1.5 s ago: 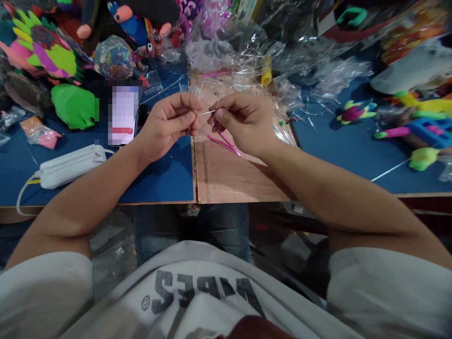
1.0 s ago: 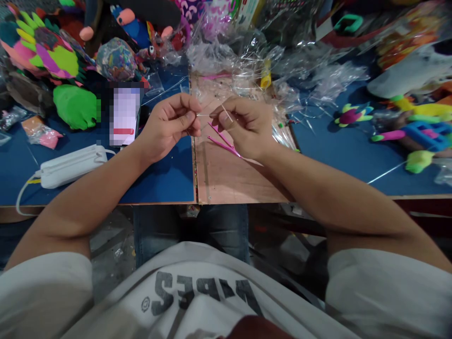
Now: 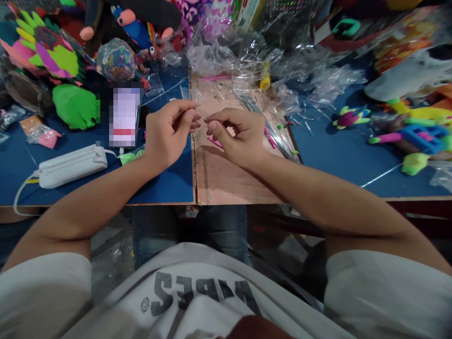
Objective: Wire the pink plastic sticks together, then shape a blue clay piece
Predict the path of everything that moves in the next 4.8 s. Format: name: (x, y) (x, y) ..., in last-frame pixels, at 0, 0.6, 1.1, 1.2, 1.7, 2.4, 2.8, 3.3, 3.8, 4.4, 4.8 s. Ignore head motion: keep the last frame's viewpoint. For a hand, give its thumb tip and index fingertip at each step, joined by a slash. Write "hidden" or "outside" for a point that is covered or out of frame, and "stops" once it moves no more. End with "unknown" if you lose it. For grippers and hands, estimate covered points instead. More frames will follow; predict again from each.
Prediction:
thin silver wire: (202, 117) (210, 111) (209, 118) (209, 119) (209, 127) (203, 124) (206, 127) (203, 123) (202, 130) stops
left hand: (197, 111)/(197, 109) (196, 117)/(197, 119) (194, 122)/(195, 128) (196, 122)/(196, 129) (202, 129)/(201, 136) (198, 115)/(196, 119) (195, 113)/(198, 111) (201, 116)/(200, 105) (208, 116)/(204, 120) (206, 116)/(200, 124) (211, 118)/(198, 125)
right hand: (209, 122)/(205, 131) (202, 130)/(204, 127) (202, 135)/(204, 133) (201, 137)/(204, 135) (204, 133)/(209, 132) (206, 136)/(202, 127) (210, 121)/(207, 128) (208, 122)/(207, 134) (201, 138)/(208, 147) (198, 142)/(203, 148) (199, 143)/(203, 148)

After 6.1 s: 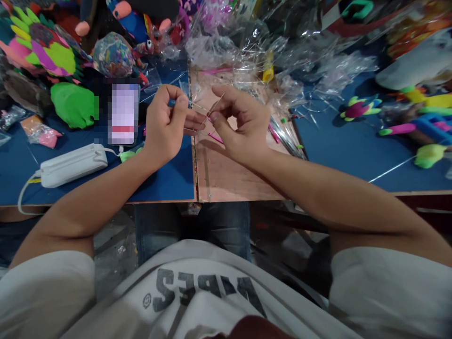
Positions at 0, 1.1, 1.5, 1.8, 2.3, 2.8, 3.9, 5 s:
thin silver wire: (208, 113) (204, 113) (198, 117) (197, 121) (200, 123) (199, 132) (215, 116) (209, 124)
left hand: (187, 98)/(190, 99) (185, 90)/(182, 101) (189, 95)/(184, 108) (194, 102)/(186, 112) (196, 100)/(192, 114) (197, 102)/(191, 114) (216, 114)/(203, 127) (222, 112)/(203, 129)
right hand: (209, 113)/(208, 93) (211, 101)/(205, 121) (212, 116)/(205, 125) (207, 113)/(204, 137) (200, 118)/(211, 142) (201, 133)/(206, 143) (226, 99)/(221, 124) (208, 125)/(213, 129)

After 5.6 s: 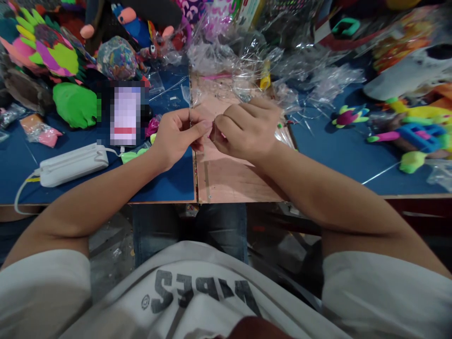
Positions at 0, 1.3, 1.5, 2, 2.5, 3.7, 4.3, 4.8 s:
thin silver wire: (212, 127) (205, 128) (204, 127) (206, 122) (205, 124) (203, 119) (205, 116) (204, 115)
left hand: (226, 119)/(205, 131) (212, 107)/(206, 130) (208, 104)/(207, 128) (207, 107)/(204, 119) (208, 111)/(205, 112) (206, 103)/(192, 114) (203, 101)/(193, 110) (209, 102)/(194, 111)
right hand: (211, 124)/(220, 132) (202, 136)/(214, 137) (202, 129)/(215, 136) (202, 130)/(217, 136) (206, 140)/(214, 142) (212, 113)/(211, 139) (213, 115)/(215, 130) (203, 123)/(219, 129)

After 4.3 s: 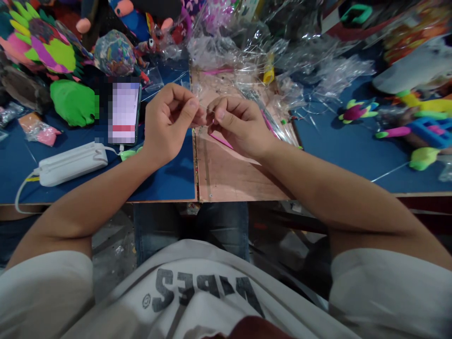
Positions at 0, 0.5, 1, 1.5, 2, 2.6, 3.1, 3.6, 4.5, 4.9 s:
thin silver wire: (206, 112) (205, 111) (204, 113) (204, 104) (220, 109) (214, 99) (216, 111) (213, 125) (210, 104) (212, 113)
left hand: (204, 97)/(193, 106) (210, 97)/(194, 107) (201, 94)/(192, 104) (199, 90)/(185, 103) (209, 114)/(198, 122) (201, 102)/(193, 114) (207, 118)/(196, 125) (210, 118)/(198, 127) (201, 90)/(185, 105) (221, 118)/(209, 121)
right hand: (214, 110)/(216, 127) (203, 119)/(220, 125) (210, 108)/(220, 118) (213, 102)/(218, 112) (236, 83)/(235, 95) (228, 85)/(230, 108) (225, 92)/(232, 105) (218, 107)/(224, 112) (225, 97)/(233, 115) (214, 108)/(220, 128)

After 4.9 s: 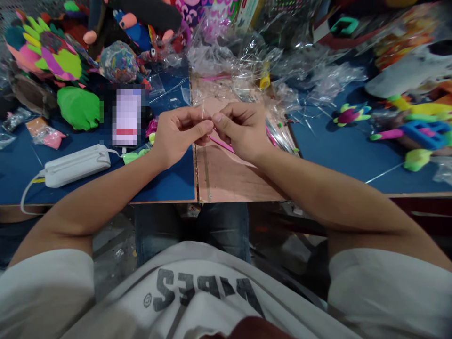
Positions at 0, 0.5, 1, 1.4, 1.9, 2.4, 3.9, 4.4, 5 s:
thin silver wire: (210, 117) (213, 123) (213, 119) (214, 116) (215, 117) (218, 117) (218, 114) (215, 106) (208, 114)
left hand: (219, 122)/(208, 124) (218, 125)/(203, 132) (211, 121)/(198, 126) (210, 122)/(195, 126) (217, 123)/(202, 124) (211, 113)/(202, 117) (208, 117)/(201, 112) (204, 104)/(197, 110) (194, 96)/(186, 106)
right hand: (212, 113)/(219, 131) (212, 116)/(217, 137) (219, 108)/(221, 135) (228, 110)/(222, 114) (226, 113)/(223, 125) (234, 106)/(231, 120) (240, 102)/(236, 118) (239, 100)/(232, 112) (230, 104)/(223, 121)

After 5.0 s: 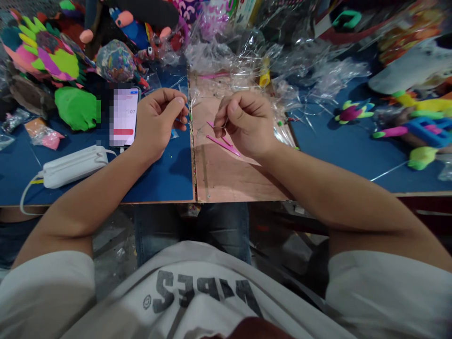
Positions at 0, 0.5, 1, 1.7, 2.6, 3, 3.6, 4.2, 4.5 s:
left hand: (190, 95)/(183, 105) (187, 94)/(181, 105) (188, 96)/(184, 107) (205, 112)/(200, 109) (213, 122)/(202, 123) (216, 125)/(200, 129) (217, 123)/(198, 138) (217, 124)/(198, 139) (217, 127)/(199, 141)
right hand: (226, 103)/(220, 120) (207, 126)/(203, 121) (209, 126)/(205, 128) (205, 123)/(207, 126) (217, 110)/(221, 110) (206, 121)/(209, 126) (206, 121)/(212, 128) (209, 117)/(214, 126) (210, 114)/(214, 124)

